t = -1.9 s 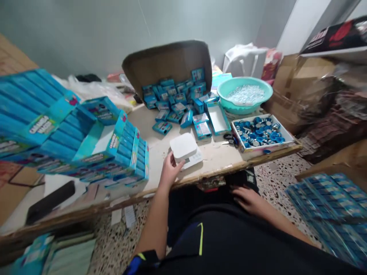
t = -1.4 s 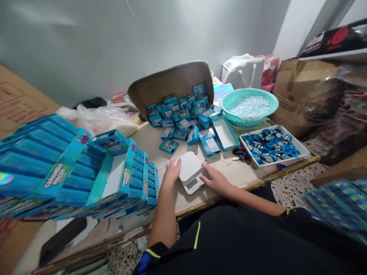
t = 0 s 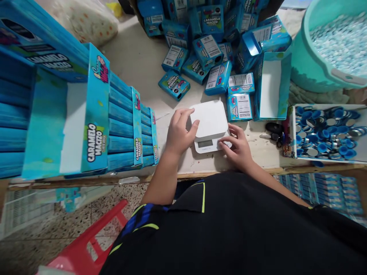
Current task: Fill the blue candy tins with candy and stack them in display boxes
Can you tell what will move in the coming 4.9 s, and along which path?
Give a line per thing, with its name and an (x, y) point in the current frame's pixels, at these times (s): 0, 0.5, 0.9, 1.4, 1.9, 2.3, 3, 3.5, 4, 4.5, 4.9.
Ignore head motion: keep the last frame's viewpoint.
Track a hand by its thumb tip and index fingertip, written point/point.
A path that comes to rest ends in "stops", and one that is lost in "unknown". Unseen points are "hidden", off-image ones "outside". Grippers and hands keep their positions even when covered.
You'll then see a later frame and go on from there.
left hand: (197, 123)/(196, 112) (198, 124)/(194, 113) (199, 126)/(196, 113) (199, 126)/(196, 114) (197, 126)/(195, 114) (198, 126)/(195, 116) (196, 123)/(195, 113) (197, 124)/(195, 114) (198, 123)/(200, 118) stops
right hand: (222, 143)/(219, 143) (224, 144)/(219, 143) (223, 145)/(218, 144) (223, 145)/(219, 144) (223, 145)/(218, 144) (223, 146)/(219, 144) (225, 142)/(223, 135) (225, 142)/(224, 132) (226, 142)/(225, 131) (225, 142)/(223, 132) (225, 141)/(223, 133)

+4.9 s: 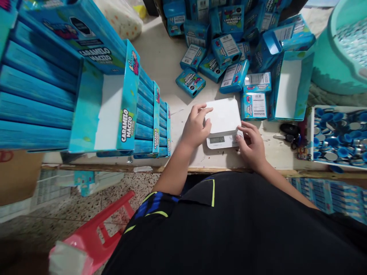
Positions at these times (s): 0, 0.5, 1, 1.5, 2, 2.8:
left hand: (206, 120)/(213, 111) (209, 119)/(213, 112) (210, 119)/(212, 113) (210, 114)/(208, 108) (208, 113)/(202, 100) (205, 111)/(199, 101)
right hand: (238, 136)/(236, 129) (241, 136)/(234, 128) (243, 136)/(234, 129) (242, 135)/(240, 123) (240, 136)/(240, 122) (232, 141)/(234, 125)

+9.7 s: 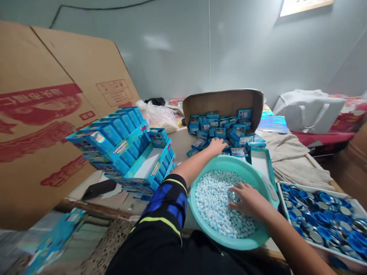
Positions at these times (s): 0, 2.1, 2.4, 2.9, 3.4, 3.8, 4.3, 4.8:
blue candy tin: hidden (198, 150) (210, 163) (215, 164) (214, 167) (216, 170) (215, 168) (220, 175)
handful of white and blue candies: hidden hidden hidden hidden hidden hidden (230, 184) (226, 168)
left hand: (224, 152)/(226, 143) (201, 152)/(199, 150) (210, 166)/(210, 162) (213, 169)/(214, 162) (213, 171)/(214, 166) (214, 177)/(217, 168) (217, 174)/(215, 164) (216, 182)/(217, 175)
right hand: (230, 204)/(228, 190) (234, 228)/(227, 195) (236, 225)/(232, 202) (229, 202)/(228, 194) (223, 221)/(220, 193) (220, 225)/(218, 195) (221, 190)/(222, 187) (220, 159)/(225, 159)

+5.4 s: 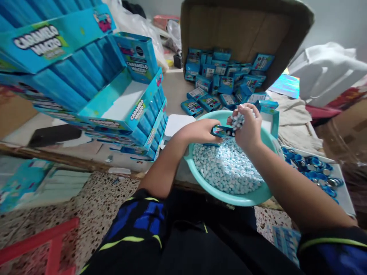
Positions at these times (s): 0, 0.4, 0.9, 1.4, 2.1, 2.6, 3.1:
left hand: (222, 142)/(222, 135) (225, 140)/(223, 133) (225, 137)/(226, 126) (224, 134)/(225, 121) (225, 136)/(225, 126) (225, 137)/(227, 124) (225, 136)/(229, 119)
right hand: (239, 106)/(242, 110) (242, 103)/(243, 110) (249, 95)/(238, 111) (254, 94)/(236, 106) (236, 104)/(226, 118) (231, 106)/(227, 119) (228, 109)/(224, 121)

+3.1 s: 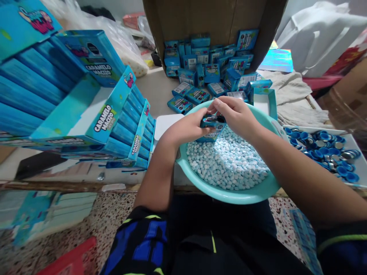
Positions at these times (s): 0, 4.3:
blue candy tin: (212, 127) (209, 117)
left hand: (217, 130)/(218, 110) (215, 120)/(213, 111)
right hand: (210, 99)/(211, 114) (195, 171)/(187, 149)

